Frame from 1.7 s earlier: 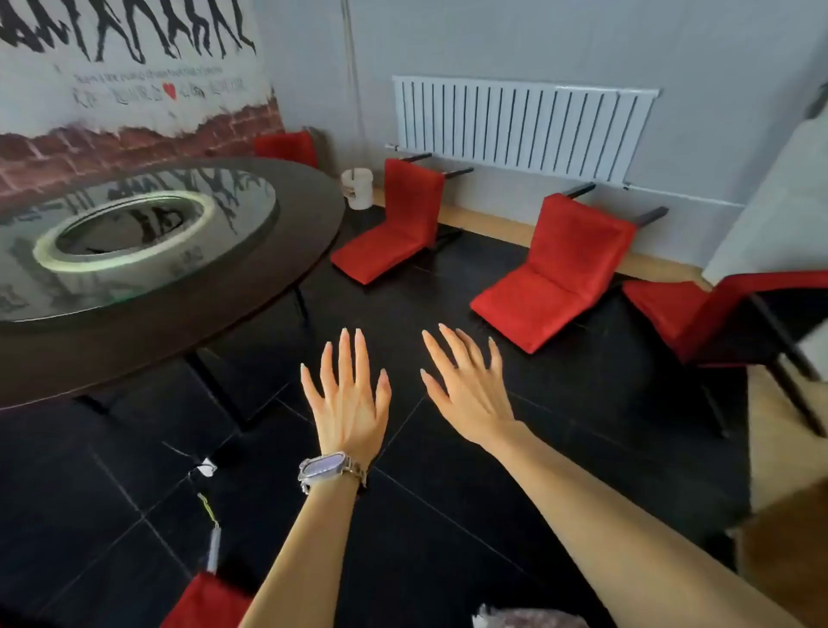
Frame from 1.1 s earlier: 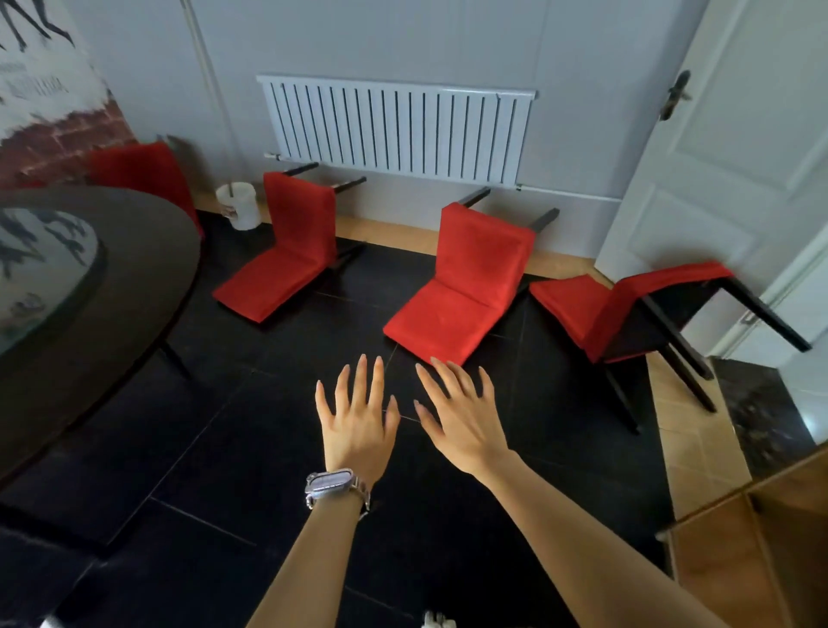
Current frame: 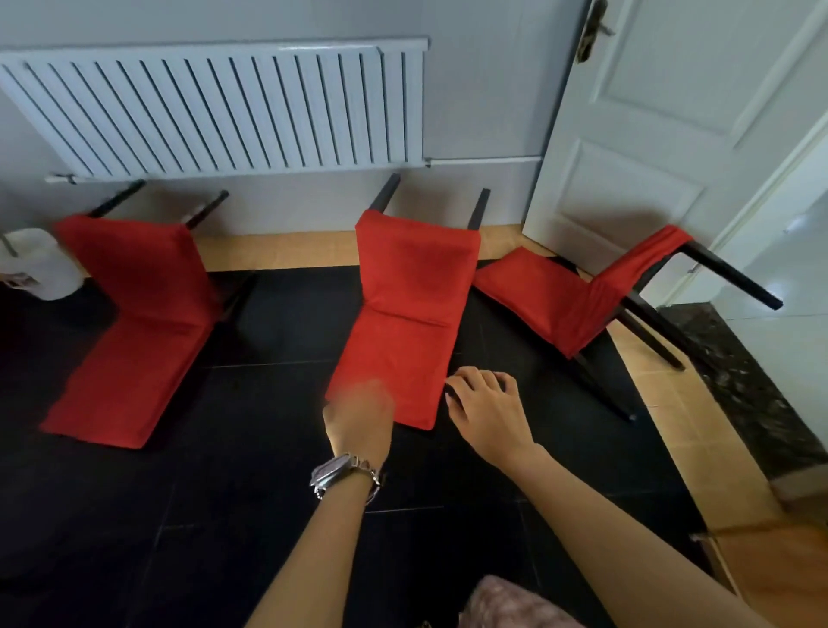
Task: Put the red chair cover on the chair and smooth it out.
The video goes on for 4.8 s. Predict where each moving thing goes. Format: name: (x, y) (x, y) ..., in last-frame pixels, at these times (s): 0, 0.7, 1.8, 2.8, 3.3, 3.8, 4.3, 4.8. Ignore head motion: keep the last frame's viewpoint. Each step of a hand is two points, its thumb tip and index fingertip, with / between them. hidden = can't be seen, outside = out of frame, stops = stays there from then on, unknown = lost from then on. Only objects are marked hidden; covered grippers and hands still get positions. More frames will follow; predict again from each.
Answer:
red covered chair with black legs: (408, 315) (408, 315) (408, 315) (408, 315) (403, 337) stops
left hand: (380, 388)/(379, 384) (374, 279)/(373, 281) (355, 323)/(350, 313) (384, 396)/(383, 402) (361, 390)/(353, 398) (365, 384)/(359, 396) (364, 385)/(357, 394) (358, 384)/(353, 393)
right hand: (453, 400)/(453, 387) (421, 301)/(424, 297) (377, 342)/(397, 322) (388, 409)/(395, 383) (397, 425)/(400, 395) (418, 402)/(439, 415) (431, 398)/(435, 417) (419, 395)/(429, 414)

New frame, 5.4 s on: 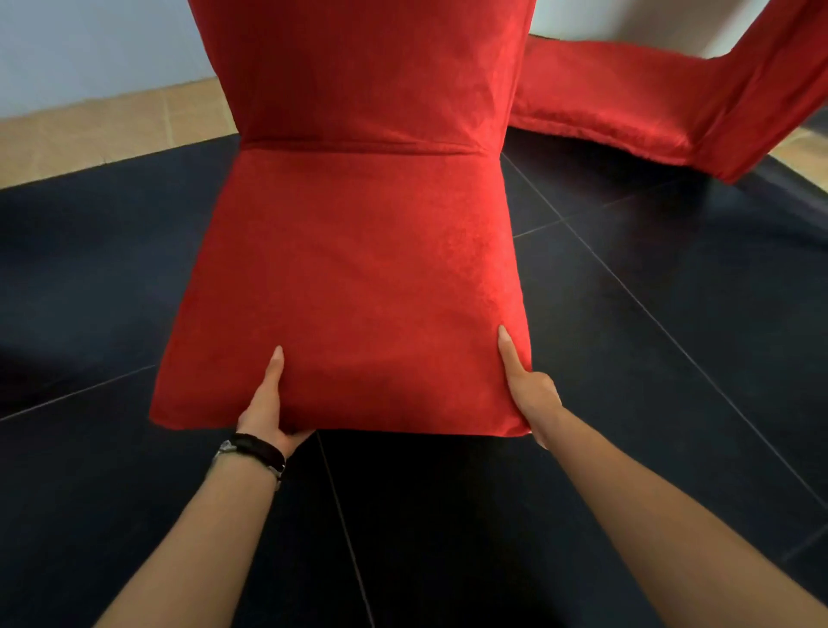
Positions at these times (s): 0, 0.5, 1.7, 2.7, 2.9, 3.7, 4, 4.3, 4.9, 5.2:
red covered chair with black legs: (369, 194) (365, 173) outside outside outside outside outside outside outside outside
left hand: (285, 346)/(277, 379) (201, 330)/(202, 401) unknown
right hand: (503, 326)/(508, 375) (564, 301)/(559, 404) unknown

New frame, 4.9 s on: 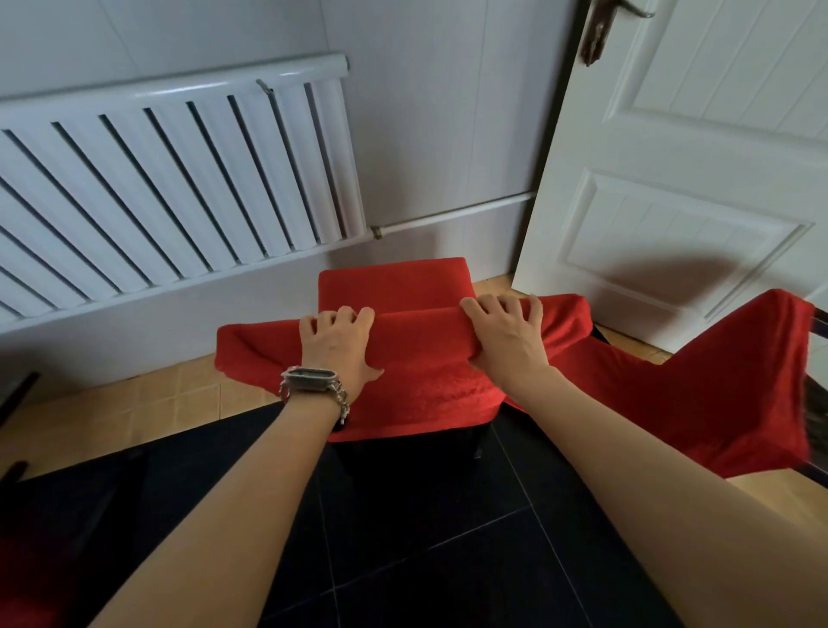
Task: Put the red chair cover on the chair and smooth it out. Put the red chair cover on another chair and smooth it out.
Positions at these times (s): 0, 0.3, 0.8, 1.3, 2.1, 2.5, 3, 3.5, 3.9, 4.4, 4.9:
left hand: (386, 363)/(369, 310) (378, 364)/(366, 313) (136, 464)/(162, 454) unknown
right hand: (470, 354)/(461, 298) (463, 369)/(456, 304) (201, 460)/(210, 427) unknown

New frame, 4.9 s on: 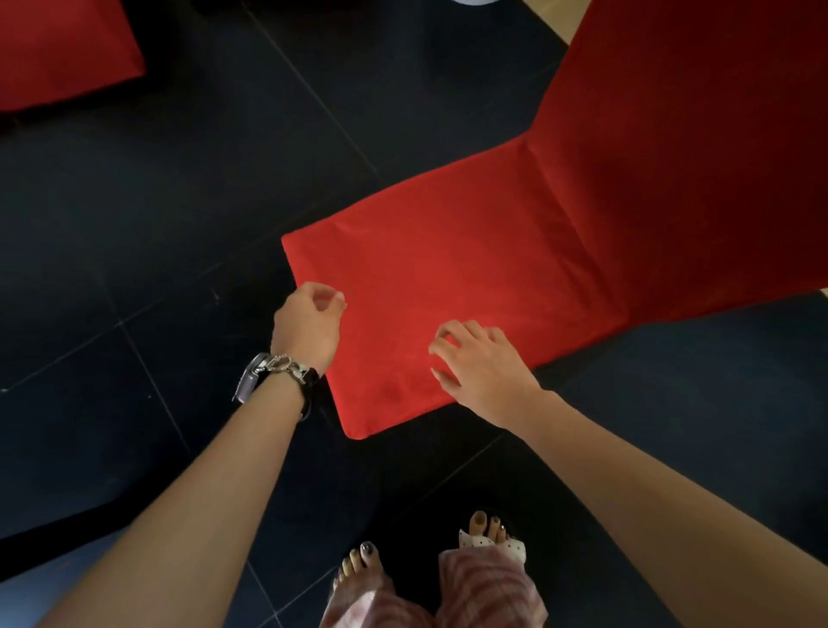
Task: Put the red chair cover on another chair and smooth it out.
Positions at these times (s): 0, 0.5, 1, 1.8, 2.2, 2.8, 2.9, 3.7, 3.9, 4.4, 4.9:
red covered chair with black legs: (569, 220) (569, 220) (509, 257) (509, 266) (513, 260) (541, 260) (544, 262) (595, 235) (612, 224) (658, 205) (663, 209)
left hand: (338, 287)/(338, 290) (338, 291)/(334, 292) (355, 312)/(306, 311) (355, 313)/(334, 324) (352, 311)/(325, 325) (350, 316)/(338, 332) (353, 318)/(349, 329) (366, 294)/(344, 319) (370, 278)/(342, 315) (365, 264)/(328, 315) (331, 278)/(292, 336)
right hand: (431, 365)/(430, 347) (400, 392)/(412, 371) (376, 431)/(345, 392) (351, 419)/(377, 455) (413, 370)/(423, 382) (438, 376)/(435, 402) (443, 376)/(438, 403) (508, 381)/(497, 423) (533, 372)/(518, 426) (572, 386)/(533, 445) (576, 417)/(542, 499)

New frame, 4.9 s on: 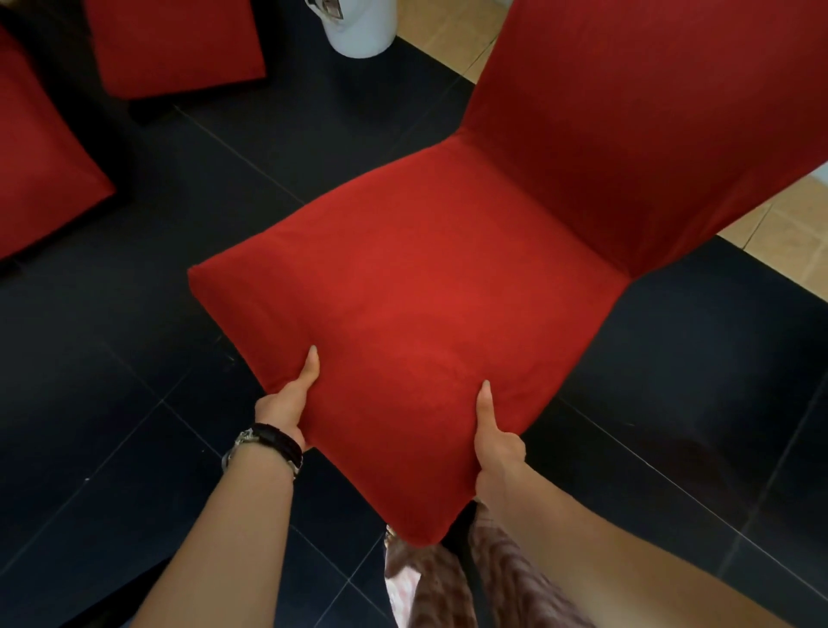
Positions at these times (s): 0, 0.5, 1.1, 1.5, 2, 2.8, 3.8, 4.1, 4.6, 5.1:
red covered chair with black legs: (517, 230) (536, 209) (563, 178) (600, 135) (599, 129) (590, 130) (705, 43) outside outside outside
left hand: (322, 345)/(308, 380) (323, 315)/(296, 358) (333, 218)/(192, 141) outside/(470, 22) outside (410, 171)/(540, 36) unknown
right hand: (482, 380)/(479, 431) (511, 362)/(497, 416) (571, 309)/(541, 374) (679, 232)/(632, 318) (731, 200)/(698, 292) (743, 211)/(706, 273) outside unknown

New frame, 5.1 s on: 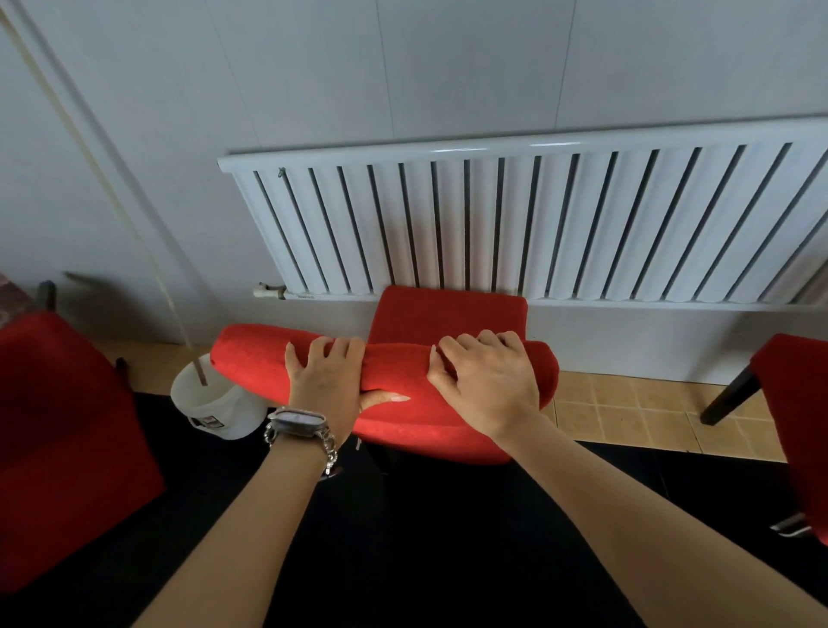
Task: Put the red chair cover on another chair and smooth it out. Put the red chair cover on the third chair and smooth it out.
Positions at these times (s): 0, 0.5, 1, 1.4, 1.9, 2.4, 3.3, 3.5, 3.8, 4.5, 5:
red covered chair with black legs: (414, 373) (420, 368) (419, 370) (430, 358) (430, 358) (430, 358) (430, 358) hidden hidden hidden hidden
left hand: (406, 396)/(357, 351) (427, 360)/(372, 335) (406, 372)/(373, 315) (102, 379)/(128, 371) outside outside outside outside outside outside outside
right hand: (439, 345)/(457, 364) (459, 308)/(476, 332) (452, 322)/(455, 311) (264, 322)/(271, 307) outside outside outside outside outside outside outside

